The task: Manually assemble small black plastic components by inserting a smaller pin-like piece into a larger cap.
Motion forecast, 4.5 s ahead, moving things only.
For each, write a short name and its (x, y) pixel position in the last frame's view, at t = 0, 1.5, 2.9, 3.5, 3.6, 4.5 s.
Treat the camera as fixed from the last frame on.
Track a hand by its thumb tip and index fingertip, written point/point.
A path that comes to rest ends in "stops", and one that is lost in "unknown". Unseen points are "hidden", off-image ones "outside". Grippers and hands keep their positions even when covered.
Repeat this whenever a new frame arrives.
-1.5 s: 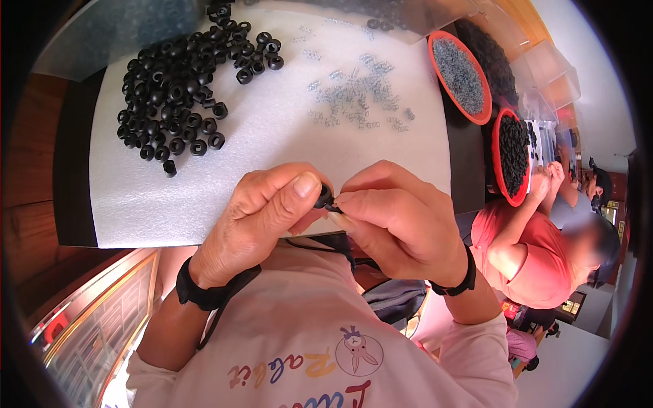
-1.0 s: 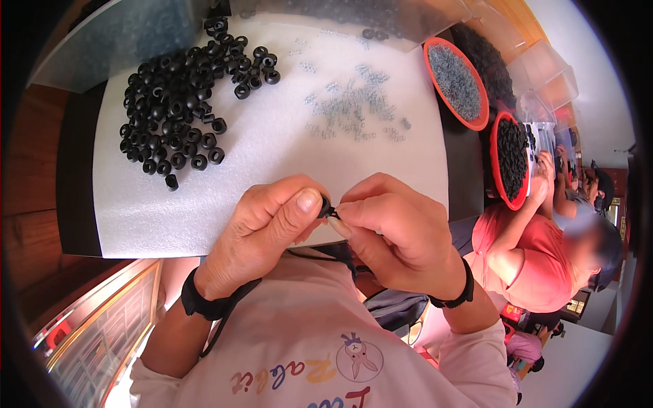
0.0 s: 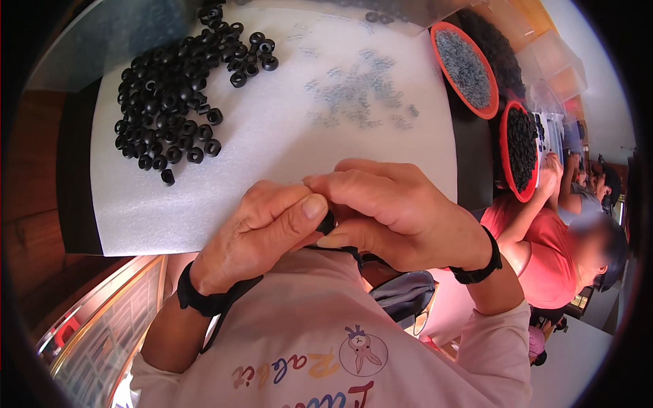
round black plastic cap: (326, 222) (468, 86) (489, 8) hidden hidden hidden
left hand: (321, 199)/(302, 236) (297, 170)/(323, 209) (305, 189)/(318, 220) (327, 193)/(332, 224) (328, 192)/(332, 223) (341, 201)/(331, 228)
right hand: (332, 240)/(307, 188) (493, 80)/(493, 80) (487, 19)/(497, 19) (303, 48)/(296, 39) (291, 60)/(284, 51) (292, 90)/(282, 88)

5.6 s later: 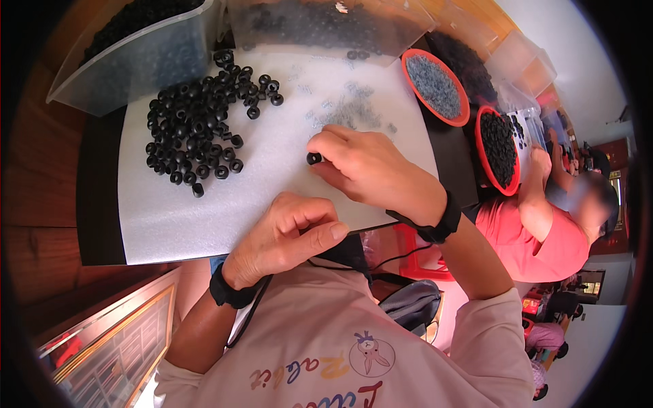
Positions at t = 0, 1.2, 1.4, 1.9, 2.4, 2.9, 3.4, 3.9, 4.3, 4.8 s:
round black plastic cap: (313, 158) (289, 160) (306, 141) (310, 170) (318, 176) (320, 179) (320, 178) (294, 156) (287, 152) (284, 151)
small metal spring: hidden hidden hidden hidden hidden hidden hidden (303, 132) (285, 148) hidden
left hand: (344, 229)/(314, 243) (343, 235)/(327, 246) (331, 210)/(329, 229) (300, 173)/(324, 179) (305, 170)/(327, 190) (311, 179)/(328, 199) (312, 180)/(329, 200) (279, 157)/(310, 175) (267, 150)/(299, 172) (267, 152)/(296, 170)
right hand: (321, 170)/(328, 158) (308, 173)/(306, 162) (314, 157)/(319, 145) (323, 196)/(311, 164) (341, 186)/(320, 157) (327, 106)/(327, 106) (302, 78)/(303, 77) (311, 131)/(312, 127) (295, 157)/(291, 151) (313, 181)/(297, 155)

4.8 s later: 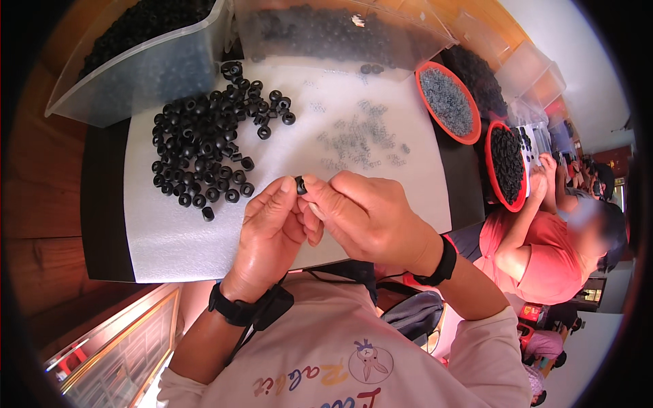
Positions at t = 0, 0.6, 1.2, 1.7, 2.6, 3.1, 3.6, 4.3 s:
round black plastic cap: (300, 185) (309, 209) (319, 198) (308, 198) (331, 207) (323, 207) (321, 214) (325, 223)
small black plastic pin: hidden hidden hidden hidden hidden (261, 121) (343, 208) (345, 216)
left hand: (280, 179)/(310, 199) (293, 190)/(324, 203) (297, 188)/(332, 185) (292, 187)/(318, 199) (320, 203)/(337, 217) (311, 202)/(331, 215) (304, 201)/(325, 218) (312, 208)/(327, 229)
right hand: (327, 209)/(312, 186) (324, 215)/(318, 198) (329, 213)/(328, 197) (323, 210)/(310, 189) (269, 115)/(275, 117) (276, 126)/(278, 118) (351, 214)/(347, 209) (361, 218)/(358, 215)

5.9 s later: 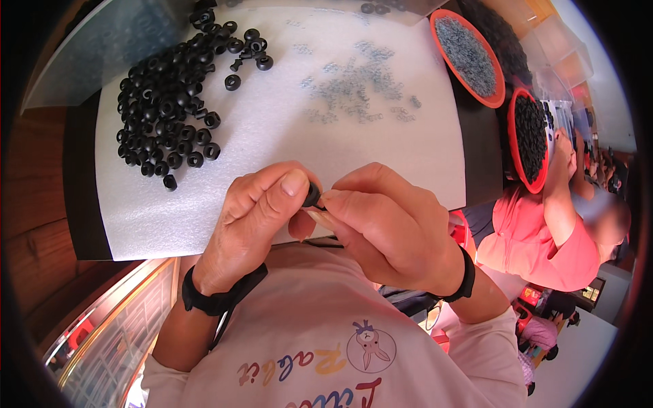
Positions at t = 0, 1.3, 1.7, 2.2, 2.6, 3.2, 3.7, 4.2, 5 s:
round black plastic cap: (311, 195) (301, 208) (290, 194) (300, 188) (297, 181) (298, 186) (305, 186) (310, 194) (311, 207)
small black plastic pin: (320, 207) hidden hidden (309, 197) (307, 191) (322, 192) (317, 196) (319, 205) (319, 217)
left hand: (292, 167)/(315, 209) (287, 175)/(293, 225) (274, 160)/(298, 210) (276, 160)/(309, 199) (270, 159)/(309, 195) (275, 159)/(308, 202) (280, 162)/(308, 205) (291, 166)/(308, 210) (296, 176)/(302, 219)
right hand: (328, 220)/(326, 203) (302, 239)/(306, 204) (292, 218)/(286, 189) (309, 210)/(310, 184) (314, 199)/(311, 187) (335, 198)/(326, 185) (327, 203)/(319, 189) (339, 210)/(330, 199) (321, 229)/(307, 178)

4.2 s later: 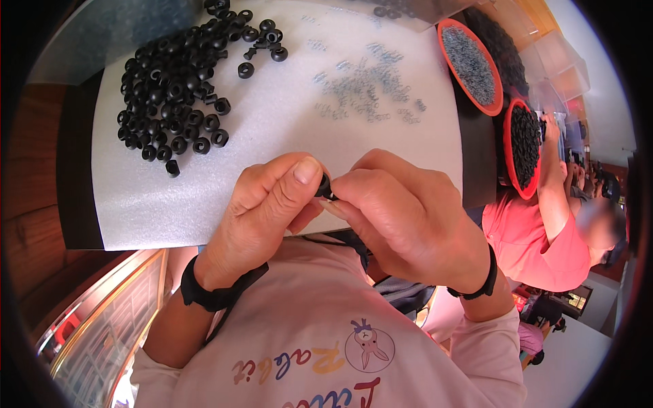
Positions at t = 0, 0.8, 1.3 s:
round black plastic cap: (322, 186) (324, 198) (326, 211)
left hand: (307, 156)/(318, 203) (313, 166)/(312, 211) (319, 178)/(304, 228)
right hand: (350, 204)/(345, 191) (332, 221)/(324, 169) (325, 234)/(313, 191)

